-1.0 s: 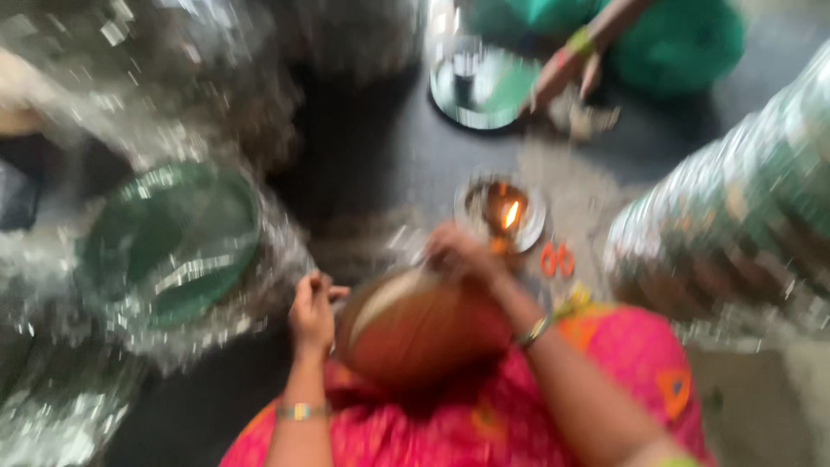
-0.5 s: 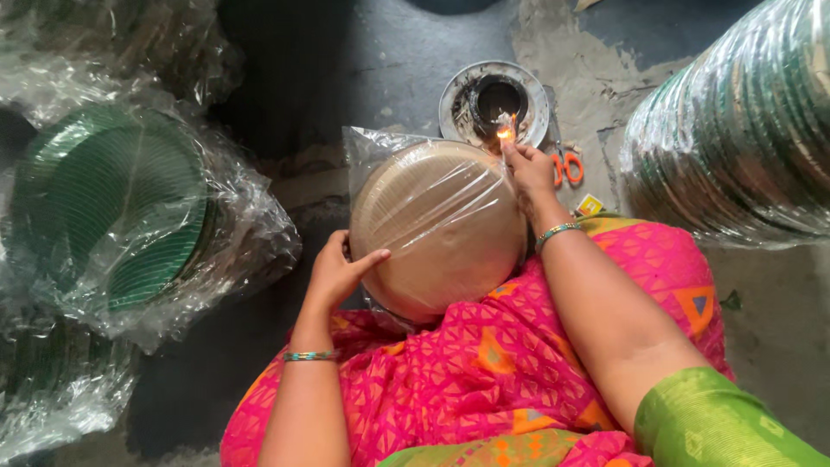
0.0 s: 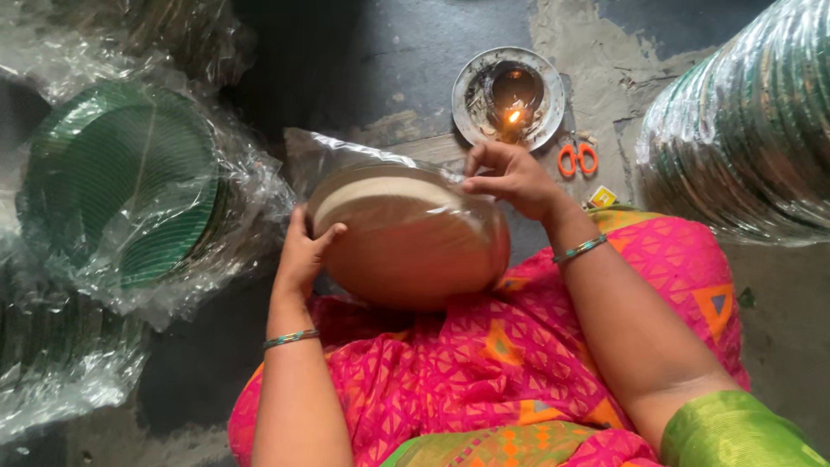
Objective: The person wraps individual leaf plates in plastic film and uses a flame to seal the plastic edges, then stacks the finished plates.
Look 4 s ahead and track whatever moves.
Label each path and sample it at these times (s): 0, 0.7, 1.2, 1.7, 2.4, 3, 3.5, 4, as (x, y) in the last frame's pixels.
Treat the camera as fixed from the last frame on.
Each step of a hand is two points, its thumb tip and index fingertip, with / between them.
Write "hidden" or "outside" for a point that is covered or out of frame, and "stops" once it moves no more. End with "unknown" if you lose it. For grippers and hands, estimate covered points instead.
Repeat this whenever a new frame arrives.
plastic-wrapped green leaf plates with tan underside: (409, 236) (352, 190) (358, 196) (387, 229) (417, 217) (407, 222) (406, 237) (428, 201)
left hand: (347, 226)/(324, 202) (380, 269)/(364, 224) (321, 270)/(307, 257) (211, 184)/(208, 176) (329, 187)/(327, 190) (306, 176)/(307, 178) (354, 165)/(351, 165) (360, 202)/(336, 193)
right hand: (468, 183)/(467, 170) (464, 145)/(456, 136) (461, 237)/(459, 232) (482, 138)/(465, 138) (481, 144)/(481, 138) (470, 168)/(465, 148) (422, 171)/(422, 165) (496, 130)/(496, 131)

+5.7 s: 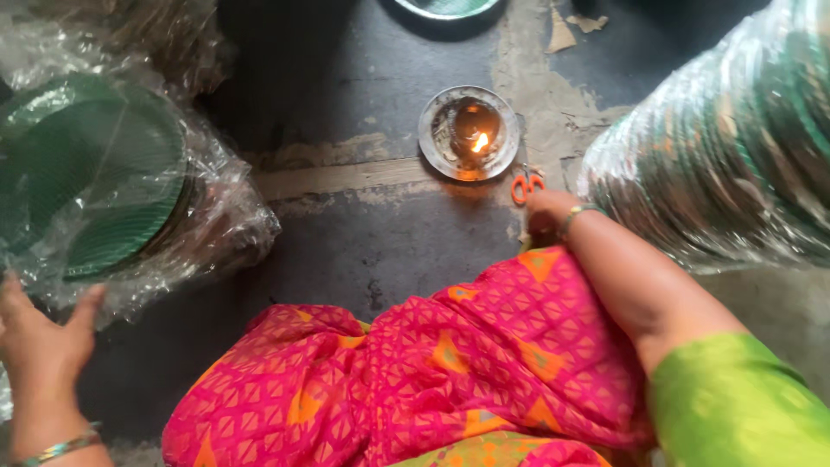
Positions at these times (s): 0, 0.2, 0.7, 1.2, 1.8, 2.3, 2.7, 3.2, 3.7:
plastic-wrapped green leaf plates with tan underside: (86, 175) (86, 175) (51, 171) (58, 148) (322, 206) (343, 172) (348, 165) (341, 162) (339, 165)
left hand: (100, 295)/(8, 284) (82, 289)/(0, 271) (44, 261)/outside outside (81, 125)/(100, 126) (274, 290)/(272, 285) (298, 268)/(264, 241) (267, 285)/(270, 272) (260, 289)/(261, 278)
right hand: (534, 227)/(539, 219) (561, 112)/(589, 76) (482, 202)/(482, 183) (449, 250)/(437, 229) (457, 116)/(449, 118) (462, 245)/(457, 246) (448, 214)/(459, 185) (440, 223)/(458, 228) (437, 243)/(443, 209)

